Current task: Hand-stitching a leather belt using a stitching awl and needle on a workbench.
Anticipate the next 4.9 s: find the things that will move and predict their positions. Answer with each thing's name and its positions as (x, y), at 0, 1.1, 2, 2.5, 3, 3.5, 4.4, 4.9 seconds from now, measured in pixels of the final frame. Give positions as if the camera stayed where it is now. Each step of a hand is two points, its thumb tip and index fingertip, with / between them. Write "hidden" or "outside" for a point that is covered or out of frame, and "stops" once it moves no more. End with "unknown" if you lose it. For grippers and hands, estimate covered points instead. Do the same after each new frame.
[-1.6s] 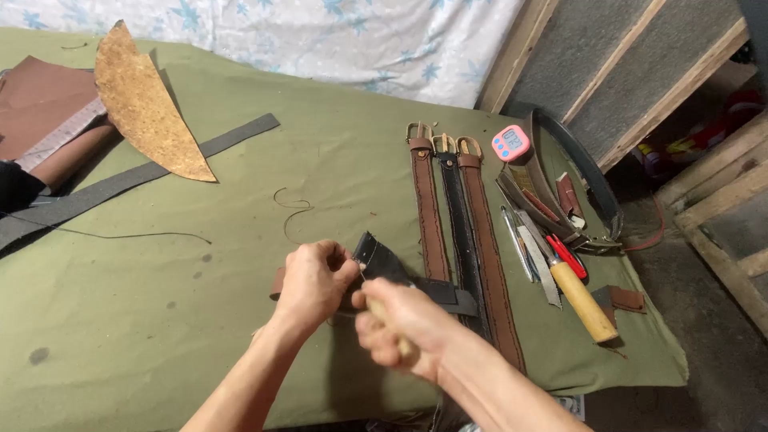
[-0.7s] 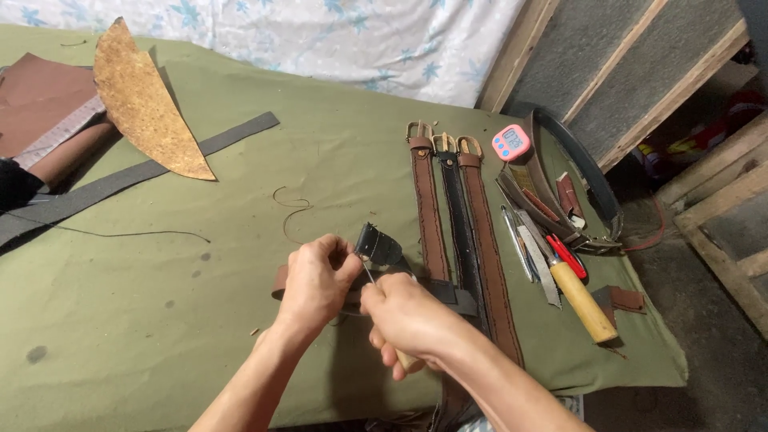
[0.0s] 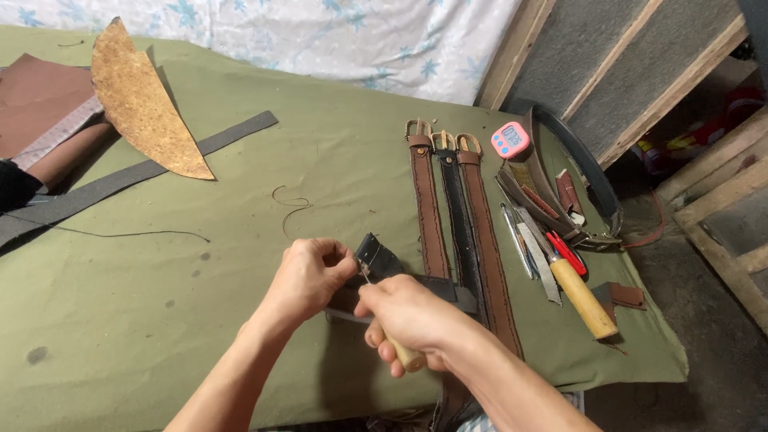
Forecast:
wooden-handled stitching awl: (395, 337) (417, 318) (385, 313) (382, 312) (385, 300) (366, 310) (383, 299) (371, 323)
black leather belt with brown end and brass buckle: (379, 268) (367, 254) (363, 264) (370, 263) (366, 260) (354, 258) (341, 278) (344, 277)
left hand: (350, 262)/(344, 278) (348, 258)/(353, 263) (344, 260)/(351, 261) (344, 256)/(353, 258) (346, 255)/(353, 257) (331, 247)/(340, 248) (316, 232)/(323, 223) (302, 255)/(309, 248)
right hand: (370, 295)/(361, 315) (377, 266)/(383, 260) (360, 273)/(349, 288) (361, 275)/(352, 283) (366, 265)/(362, 276) (342, 269)/(332, 280) (363, 265)/(353, 275) (346, 287)/(336, 299)

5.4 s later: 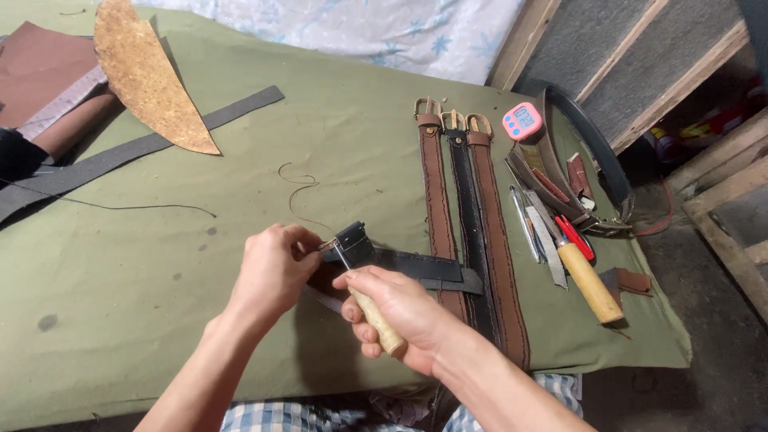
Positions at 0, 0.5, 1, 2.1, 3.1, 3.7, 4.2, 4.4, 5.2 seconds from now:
wooden-handled stitching awl: (373, 312) (365, 315) (377, 301) (379, 308) (380, 313) (390, 307) (405, 292) (405, 290) (394, 300)
black leather belt with brown end and brass buckle: (354, 259) (355, 260) (344, 257) (337, 254) (332, 260) (338, 260) (356, 264) stops
left hand: (313, 256)/(321, 251) (295, 258)/(305, 245) (318, 236)/(327, 241) (316, 220)/(305, 214) (270, 246)/(292, 225) (301, 245)/(306, 236) (352, 230)/(354, 233) (354, 233)/(352, 230) (341, 239)/(346, 246)
right hand: (346, 276)/(337, 286) (339, 281)/(331, 290) (358, 260)/(338, 274) (359, 270)/(346, 252) (364, 281)/(344, 250) (370, 272)/(354, 244) (392, 254)/(372, 239) (391, 251)/(372, 237) (362, 240)/(363, 256)

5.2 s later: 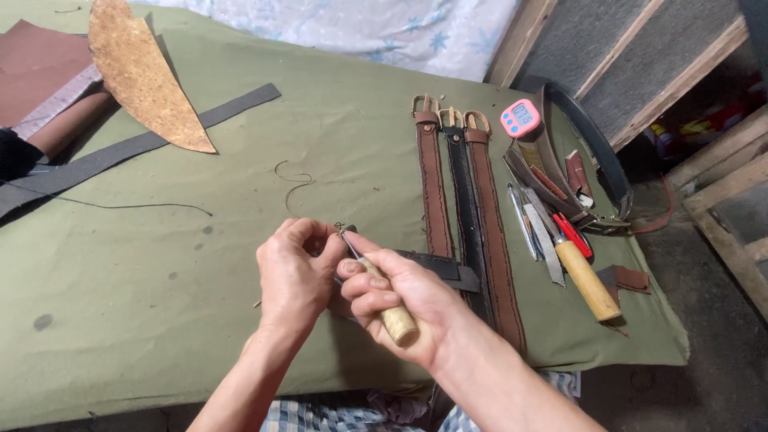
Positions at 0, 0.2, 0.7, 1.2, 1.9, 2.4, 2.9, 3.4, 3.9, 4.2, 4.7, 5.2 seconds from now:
wooden-handled stitching awl: (386, 301) (354, 375) (383, 293) (406, 295) (446, 329) (446, 351) (444, 354) (480, 348) (452, 336) (447, 325) (420, 327) (418, 319)
black leather belt with brown end and brass buckle: (344, 264) (348, 264) (330, 257) (350, 273) stops
left hand: (334, 239)/(338, 247) (317, 219)/(320, 220) (310, 222)/(314, 224) (290, 254)/(292, 247) (311, 285)/(310, 279) (284, 264)/(278, 255) (245, 253)/(251, 238) (208, 262)/(215, 246) (237, 262)/(249, 248) (190, 230)/(201, 214) (97, 205)/(99, 192) (127, 210)/(99, 171)
right hand: (354, 240)/(355, 257) (307, 297)/(298, 286) (351, 233)/(337, 231) (385, 252)/(372, 234) (412, 291)/(394, 280) (414, 309)/(395, 297) (412, 310)/(394, 298) (444, 306)/(425, 300) (417, 290)/(404, 288) (421, 288)/(410, 275) (397, 291)/(391, 284) (391, 275)/(390, 283)

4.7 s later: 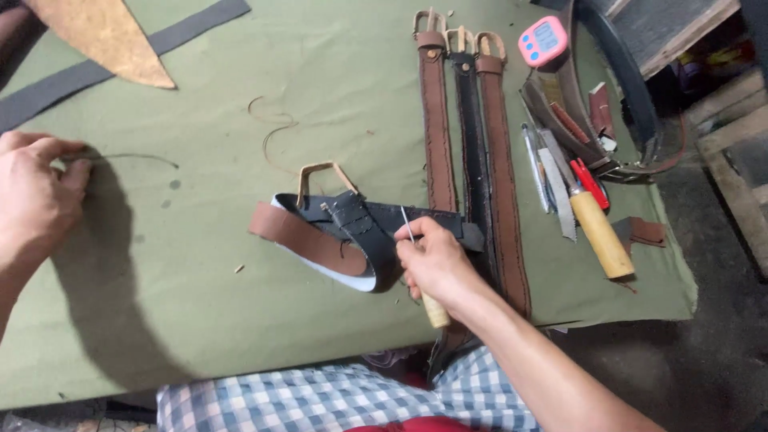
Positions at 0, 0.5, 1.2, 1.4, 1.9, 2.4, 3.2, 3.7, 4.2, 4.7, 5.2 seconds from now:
wooden-handled stitching awl: (426, 286) (424, 277) (435, 254) (437, 259) (437, 253) (436, 255) (434, 262) stops
black leather belt with brown end and brass buckle: (340, 230) (340, 230) (371, 229) (372, 235) (386, 229) (384, 229) (375, 235) stops
left hand: (82, 161)/(84, 148) (114, 163)/(81, 118) (313, 239)/(321, 230) (322, 246)/(325, 238) (354, 229)/(359, 219) (347, 207)/(348, 209) (319, 175)/(312, 177) (346, 201)/(340, 197) (350, 204)/(349, 195) (347, 206)/(351, 197) (358, 203)/(349, 201)
right hand: (402, 248)/(396, 242) (396, 232)/(395, 241) (404, 219)/(407, 220) (395, 211)/(407, 224) (398, 213)/(403, 207) (401, 217)/(405, 209) (395, 221)/(402, 212) (395, 217)/(396, 209) stops

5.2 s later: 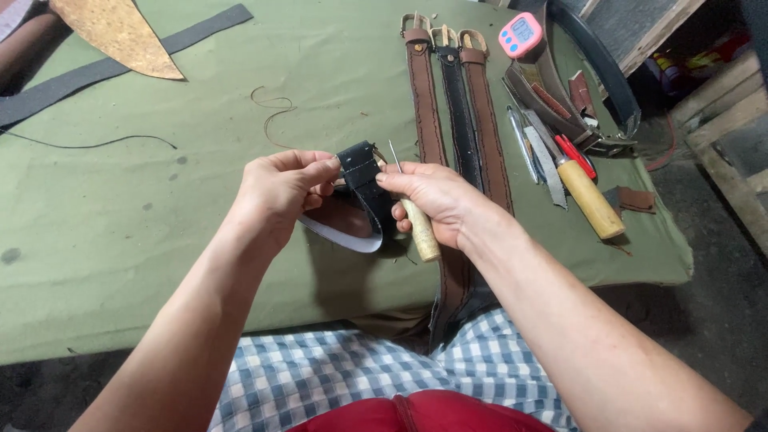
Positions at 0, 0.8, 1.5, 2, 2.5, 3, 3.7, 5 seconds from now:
wooden-handled stitching awl: (416, 221) (435, 220) (426, 212) (411, 240) (409, 242) (408, 241) (409, 268) (398, 253)
left hand: (339, 167)/(331, 166) (337, 173)/(337, 166) (338, 167)/(341, 159) (343, 174)/(345, 169) (343, 176)/(345, 172) (342, 178)/(343, 175) (347, 187)/(348, 181) (343, 185)/(340, 193)
right hand: (376, 176)/(375, 173) (392, 172)/(394, 174) (379, 160)/(383, 168) (372, 195)/(363, 151) (372, 200)/(364, 157) (372, 200)/(360, 159) (370, 199)/(354, 167) (361, 207)/(349, 164)

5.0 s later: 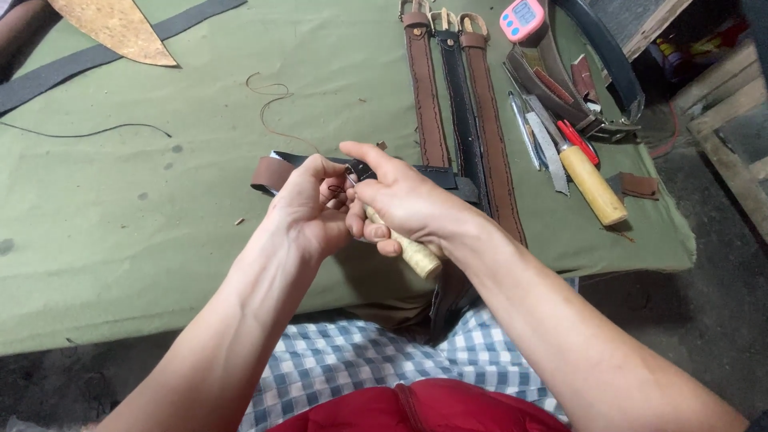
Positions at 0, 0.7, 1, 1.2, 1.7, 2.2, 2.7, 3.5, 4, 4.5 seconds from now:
wooden-handled stitching awl: (400, 240) (404, 257) (397, 246) (398, 241) (402, 246) (397, 257) (397, 269) (397, 235) stops
black leather belt with brown end and brass buckle: (356, 178) (355, 178) (353, 175) (356, 175) (350, 172) (351, 172) (349, 174) (344, 182) (341, 189) (340, 190)
left hand: (343, 172)/(340, 181) (342, 175)/(343, 180) (337, 172)/(331, 181) (332, 169)/(326, 175) (342, 156)/(337, 166) (344, 157)/(336, 166) (345, 165)/(344, 179) (295, 143)/(314, 142) (293, 139)/(312, 136) (307, 133)/(324, 132)
right hand: (362, 194)/(349, 150) (357, 187)/(343, 175) (347, 183)/(342, 165) (349, 197)/(357, 154) (356, 188)/(344, 149) (354, 185)/(341, 162) (354, 189)/(343, 168) (357, 169)/(360, 134) (354, 174)/(350, 140) (353, 175)/(351, 143)

